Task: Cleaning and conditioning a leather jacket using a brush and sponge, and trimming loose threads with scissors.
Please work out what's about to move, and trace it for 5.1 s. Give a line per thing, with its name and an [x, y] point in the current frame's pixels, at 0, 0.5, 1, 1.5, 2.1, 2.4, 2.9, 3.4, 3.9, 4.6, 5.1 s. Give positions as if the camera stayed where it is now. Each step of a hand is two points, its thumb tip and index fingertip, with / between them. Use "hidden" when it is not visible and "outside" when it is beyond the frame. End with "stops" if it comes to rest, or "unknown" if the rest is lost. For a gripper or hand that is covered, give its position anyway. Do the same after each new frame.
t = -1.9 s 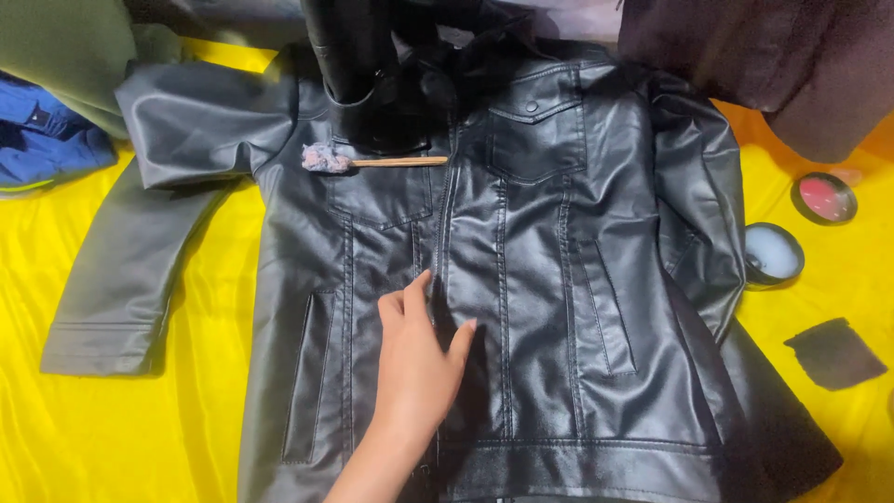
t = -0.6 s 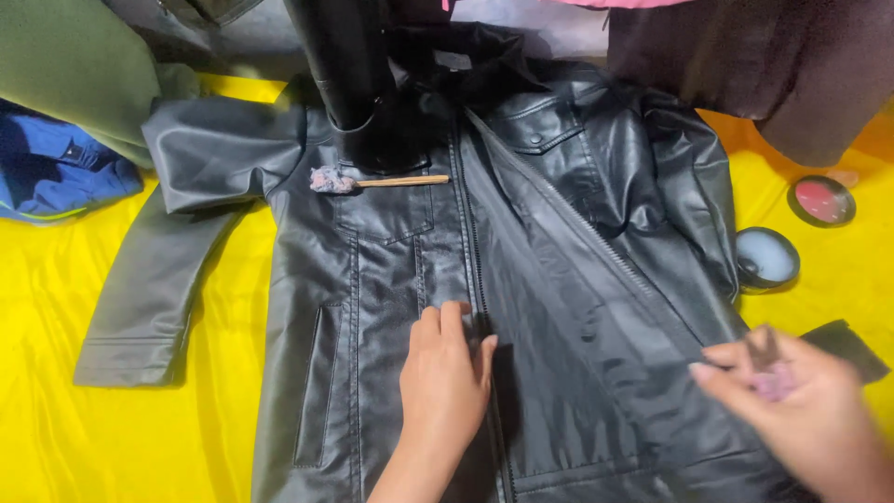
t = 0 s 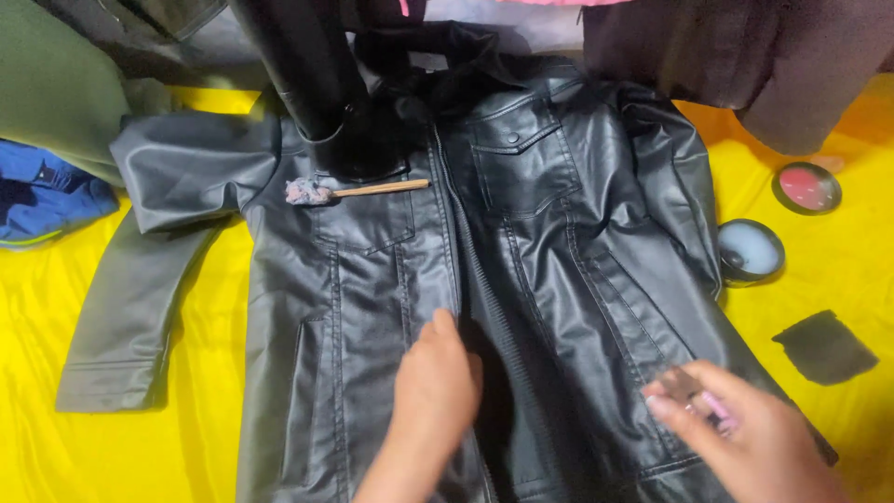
black leather jacket: [454, 279] [457, 273] [459, 274] [468, 273] [465, 273] [465, 273] [467, 277] [474, 278] [502, 273] [489, 265] [482, 261]
wooden stick brush with cloth tip: [355, 190] [355, 190] [355, 190] [369, 177] [551, 297] [580, 317] [605, 233] stops
pink-handled thread snips: [701, 400] [569, 388] [539, 434] [589, 439] [697, 385] [662, 396] [657, 360] [705, 400] [778, 462] [470, 467] [488, 293]
left hand: [454, 353]/[451, 340] [442, 270]/[444, 267] [458, 296]/[460, 297] [372, 198]/[364, 165] [536, 290]/[537, 288] [576, 314]/[606, 268] [457, 270]/[465, 230] [425, 235]/[442, 191] [452, 109]/[441, 60] [437, 264]/[443, 250] [428, 257]/[435, 279]
right hand: [653, 413]/[652, 401] [527, 391]/[531, 389] [505, 426]/[495, 422] [560, 426]/[546, 399] [661, 369]/[639, 339] [622, 377]/[597, 357] [633, 345]/[608, 337] outside/[485, 435] [700, 388]/[699, 339] [461, 446]/[450, 419] [462, 280]/[453, 271]

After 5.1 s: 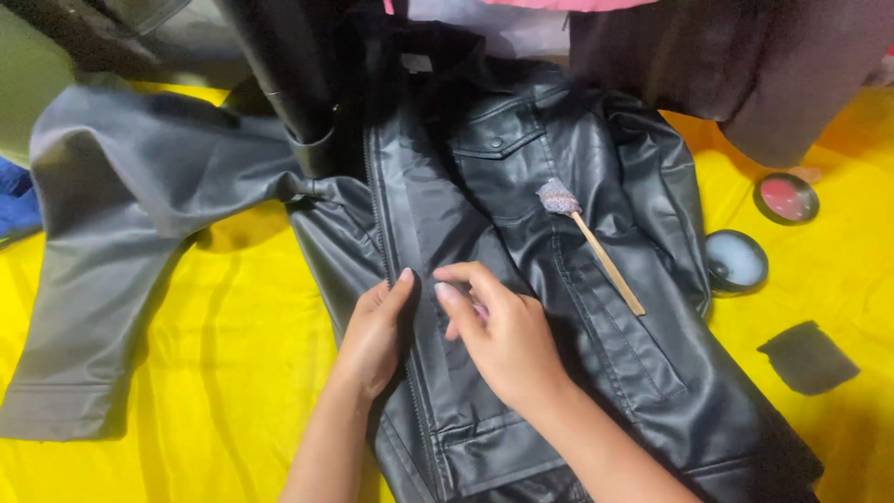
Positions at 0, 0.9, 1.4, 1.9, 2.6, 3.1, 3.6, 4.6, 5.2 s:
pink-handled thread snips: [475, 307] [472, 291] [454, 302] [451, 307] [448, 309] [450, 311] [478, 295] [444, 310] [444, 302]
left hand: [411, 268]/[419, 291] [430, 278]/[437, 280] [444, 284]/[434, 280] [410, 272]/[431, 283] [407, 269]/[429, 277] [407, 273]/[424, 266] [419, 293]/[417, 265] [438, 299]/[415, 256] [428, 295]/[413, 253]
right hand: [447, 295]/[438, 285] [448, 295]/[469, 277] [424, 302]/[429, 281] [431, 306]/[434, 273] [431, 306]/[427, 277] [431, 310]/[439, 273] [459, 288]/[465, 269] [429, 319]/[435, 283] [435, 310]/[440, 277]

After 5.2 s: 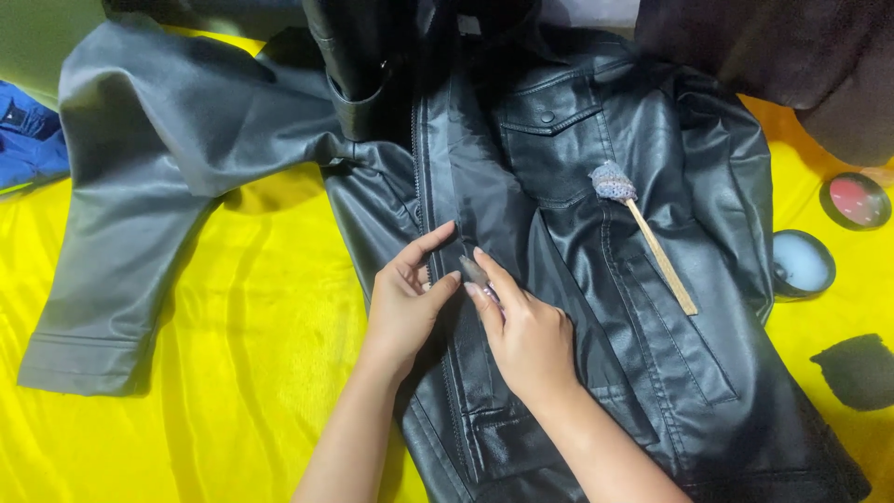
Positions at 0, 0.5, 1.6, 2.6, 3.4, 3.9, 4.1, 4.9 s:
pink-handled thread snips: [483, 284] [496, 284] [524, 281] [534, 290] [535, 288] [535, 288] [522, 280] [502, 301]
left hand: [465, 275]/[452, 229] [461, 266]/[453, 220] [462, 251]/[445, 182] [494, 286]/[492, 235] [494, 274]/[492, 225] [491, 286]/[483, 226] [486, 289]/[475, 234] [467, 288]/[464, 230]
right hand: [473, 291]/[480, 258] [475, 285]/[484, 261] [499, 284]/[510, 259] [510, 288]/[525, 297] [515, 278]/[534, 267] [517, 280]/[527, 284] [491, 278]/[500, 269] [488, 305]/[494, 268]

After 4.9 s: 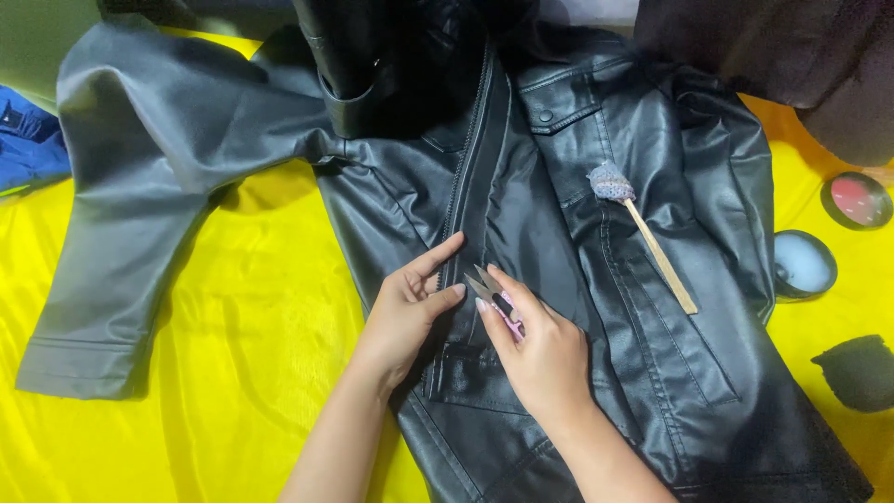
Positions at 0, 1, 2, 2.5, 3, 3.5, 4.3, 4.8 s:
black leather jacket: [503, 251] [502, 254] [502, 257] [504, 257] [500, 261] [499, 259] [467, 265] [490, 268]
pink-handled thread snips: [500, 303] [528, 289] [481, 320] [480, 325] [496, 314] [561, 322] [623, 369] [645, 392]
left hand: [465, 290]/[462, 232] [472, 288]/[463, 231] [437, 269]/[435, 232] [431, 268]/[422, 227] [434, 266]/[429, 230] [446, 293]/[434, 231] [112, 431]/[71, 352] [512, 376]/[473, 299]
right hand: [486, 308]/[492, 271] [512, 282]/[517, 266] [466, 328]/[474, 286] [467, 332]/[473, 290] [479, 319]/[486, 283] [571, 301]/[545, 293] [619, 369]/[605, 361] [620, 384]/[631, 391]

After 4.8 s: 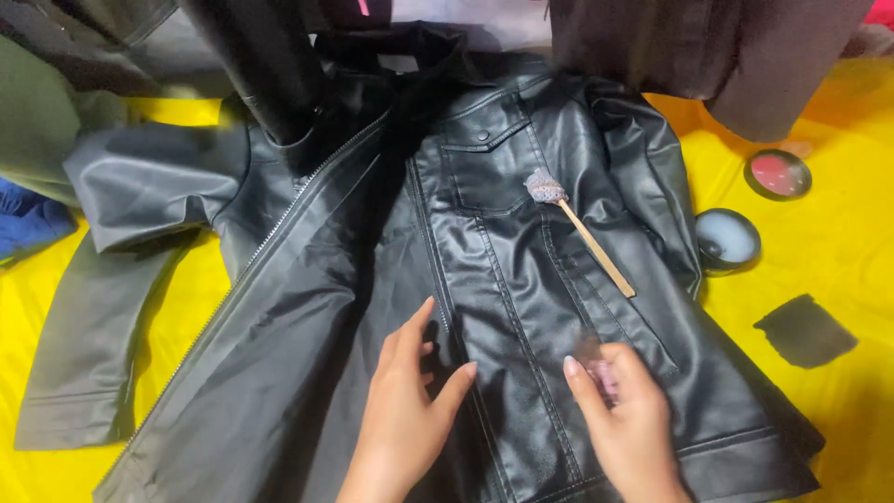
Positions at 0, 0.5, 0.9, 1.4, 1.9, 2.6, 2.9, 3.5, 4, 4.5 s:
black leather jacket: [440, 272] [437, 281] [435, 280] [435, 285] [436, 290] [438, 291] [435, 290] [412, 292] [411, 285] [410, 283]
wooden stick brush with cloth tip: [581, 229] [581, 229] [581, 229] [581, 229] [581, 229] [585, 231] [597, 237] [786, 230] [727, 245] [739, 230]
pink-handled thread snips: [598, 370] [763, 253] [771, 235] [747, 263] [730, 296] stops
round black tin of pale blue conditioner: [726, 240] [726, 240] [719, 224] [703, 208] stops
left hand: [469, 370]/[429, 304] [433, 321]/[428, 291] [437, 326]/[437, 296] [441, 325]/[437, 293] [438, 330]/[435, 291] [441, 327]/[437, 290] [456, 326]/[438, 291] [336, 319]/[320, 249] [651, 462]/[621, 344] [614, 449]/[622, 382]
right hand: [576, 366]/[588, 372] [695, 276]/[744, 290] [726, 244]/[766, 256] [723, 260]/[726, 239] [726, 285]/[736, 254] [608, 275]/[619, 266] [628, 269]/[637, 270] [805, 284]/[799, 291] [717, 282]/[733, 241] [727, 280]/[728, 246]

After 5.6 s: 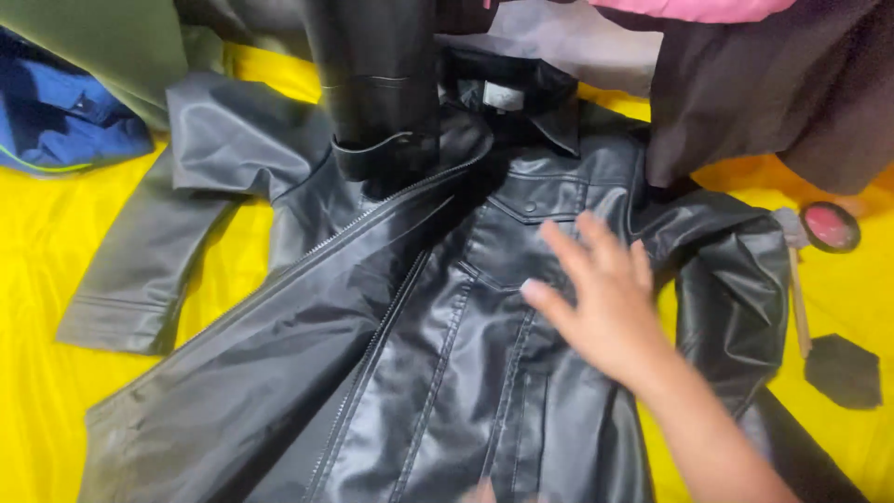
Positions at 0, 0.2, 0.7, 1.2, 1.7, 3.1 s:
black leather jacket: [433, 321] [451, 311] [451, 321] [455, 318] [479, 331] [492, 353]
left hand: [529, 439]/[513, 413] [368, 350]/[330, 271] [326, 260]/[291, 221] [369, 313]/[369, 297] [318, 325]/[340, 231] [384, 203]/[367, 180]
right hand: [537, 286]/[548, 228] [518, 323]/[526, 267] [620, 211]/[641, 161] [614, 194]/[657, 160] [594, 252]/[595, 228] [704, 271]/[734, 226]

